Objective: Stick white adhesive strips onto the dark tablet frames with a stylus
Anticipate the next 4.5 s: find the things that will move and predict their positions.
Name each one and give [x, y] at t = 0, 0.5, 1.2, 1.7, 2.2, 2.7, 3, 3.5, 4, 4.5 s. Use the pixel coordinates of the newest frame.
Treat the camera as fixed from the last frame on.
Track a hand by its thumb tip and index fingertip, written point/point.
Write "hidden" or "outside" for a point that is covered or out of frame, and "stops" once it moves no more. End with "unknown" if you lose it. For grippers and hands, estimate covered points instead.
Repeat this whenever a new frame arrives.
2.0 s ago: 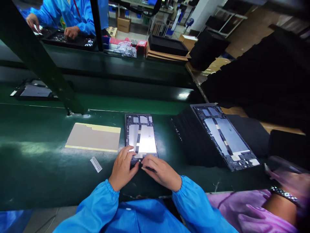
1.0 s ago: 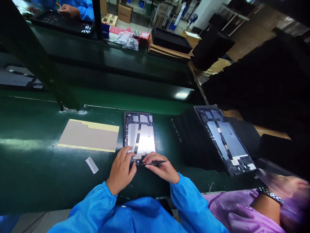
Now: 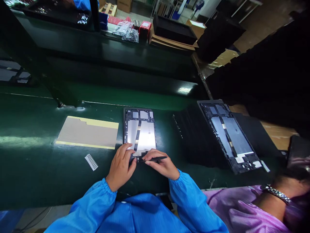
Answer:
black stylus-like tweezers: [156, 159] [156, 159] [156, 159] [156, 159] [162, 153] [98, 115] [92, 115] [100, 113] [164, 157] [161, 157]
left hand: [133, 158]/[135, 154] [133, 158]/[135, 154] [133, 158]/[135, 154] [133, 158]/[135, 154] [136, 158]/[136, 154] [87, 136]/[87, 133] [87, 138]/[88, 134] [85, 137]/[85, 134] [145, 166]/[143, 160] [142, 162]/[141, 159]
right hand: [146, 163]/[145, 162] [146, 163]/[145, 162] [146, 163]/[146, 163] [146, 163]/[145, 162] [155, 156]/[155, 155] [90, 119]/[96, 117] [84, 119]/[91, 116] [92, 118]/[98, 117] [155, 162]/[154, 161] [154, 162]/[152, 160]

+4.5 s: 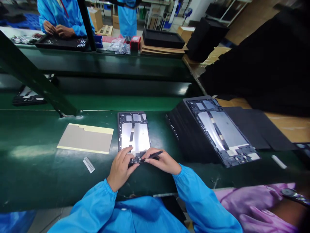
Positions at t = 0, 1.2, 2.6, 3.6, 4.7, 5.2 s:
black stylus-like tweezers: [152, 156] [150, 161] [153, 169] stops
small white sticker strip: [89, 164] [89, 164] [94, 164] [94, 160] stops
left hand: [136, 162]/[134, 159] [85, 168]/[80, 162] [98, 167]/[94, 160] [133, 161]/[133, 162] [133, 165]/[137, 163] [132, 165]/[136, 163]
right hand: [146, 160]/[144, 159] [141, 163]/[140, 161] [142, 167]/[144, 166] [145, 165]/[146, 165] [149, 164]/[150, 165] [146, 165]/[146, 165]

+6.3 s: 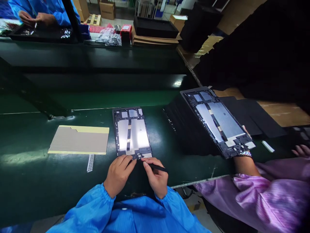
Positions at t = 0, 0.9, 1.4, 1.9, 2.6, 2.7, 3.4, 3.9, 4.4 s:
black stylus-like tweezers: [155, 166] [138, 119] [221, 116] [237, 134] [152, 152] [142, 151] [129, 165] [139, 167] [167, 176]
dark tablet frame with silver panel: [132, 133] [125, 115] [109, 91] stops
dark tablet frame with silver panel: [216, 122] [216, 122] [216, 122] [202, 127] [138, 142] stops
small white sticker strip: [91, 163] [91, 163] [91, 163] [91, 163] [92, 165] [91, 161] [105, 172] [101, 168] [84, 162]
left hand: [131, 164]/[136, 161] [116, 102]/[111, 94] [150, 94]/[150, 91] [187, 133]/[166, 121] [91, 167]/[87, 162] [87, 164]/[86, 165] [96, 173]/[93, 168] [93, 170]/[87, 165] [139, 176]/[138, 175]
right hand: [146, 163]/[146, 164] [132, 120]/[132, 124] [208, 112]/[209, 101] [226, 132]/[217, 136] [148, 148]/[144, 152] [136, 149]/[132, 154] [117, 169]/[119, 161] [131, 168]/[131, 164] [155, 174]/[155, 173]

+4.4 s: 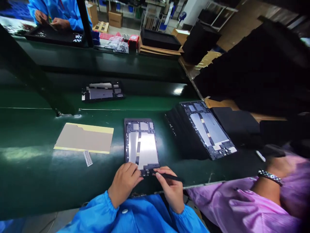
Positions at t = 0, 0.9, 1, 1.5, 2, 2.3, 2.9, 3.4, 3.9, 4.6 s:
black stylus-like tweezers: [168, 177] [165, 175] [165, 174] [164, 173] [171, 171] [172, 168] [103, 129] [88, 122] [92, 120] [155, 160]
left hand: [141, 176]/[140, 175] [142, 169]/[142, 170] [142, 170]/[142, 170] [141, 173]/[144, 171] [141, 174]/[145, 171] [138, 173]/[144, 171] [81, 142]/[81, 137] [86, 141]/[84, 136] [84, 140]/[83, 136] [138, 171]/[137, 166]
right hand: [157, 174]/[157, 174] [154, 172]/[153, 173] [154, 172]/[153, 173] [153, 170]/[152, 171] [160, 169]/[160, 170] [163, 165]/[163, 166] [99, 136]/[101, 133] [81, 127]/[87, 124] [83, 125]/[90, 123] [148, 166]/[149, 164]

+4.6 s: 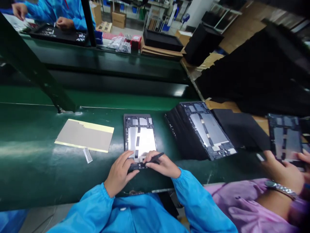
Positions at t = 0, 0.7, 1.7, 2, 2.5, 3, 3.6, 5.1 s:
black stylus-like tweezers: [154, 159] [152, 161] [150, 142] [91, 119] [90, 119] [128, 127] [157, 159] [145, 132]
dark tablet frame with silver panel: [140, 140] [140, 140] [140, 140] [140, 140] [140, 140] [140, 140] [140, 140] [133, 121]
left hand: [137, 169]/[135, 164] [136, 168]/[134, 163] [129, 169]/[133, 163] [81, 136]/[81, 134] [83, 137]/[82, 135] [80, 137]/[81, 135] [142, 167]/[142, 160] [131, 108]/[124, 99]
right hand: [147, 164]/[147, 162] [146, 167]/[145, 165] [144, 145]/[147, 143] [83, 123]/[92, 118] [82, 125]/[89, 120] [117, 137]/[121, 131] [150, 165]/[150, 162] [139, 133]/[138, 134]

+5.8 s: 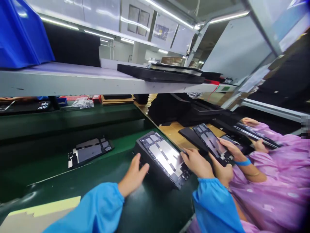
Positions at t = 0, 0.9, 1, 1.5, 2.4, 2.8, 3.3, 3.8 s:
black stylus-like tweezers: hidden hidden [135, 194] [53, 198] [104, 217] [127, 224] [124, 218] [124, 225]
dark tablet frame with silver panel: [164, 157] [117, 221] [110, 217] stops
left hand: [144, 164]/[140, 154] outside/[91, 216] outside/[56, 225] outside/[44, 223] outside outside outside outside

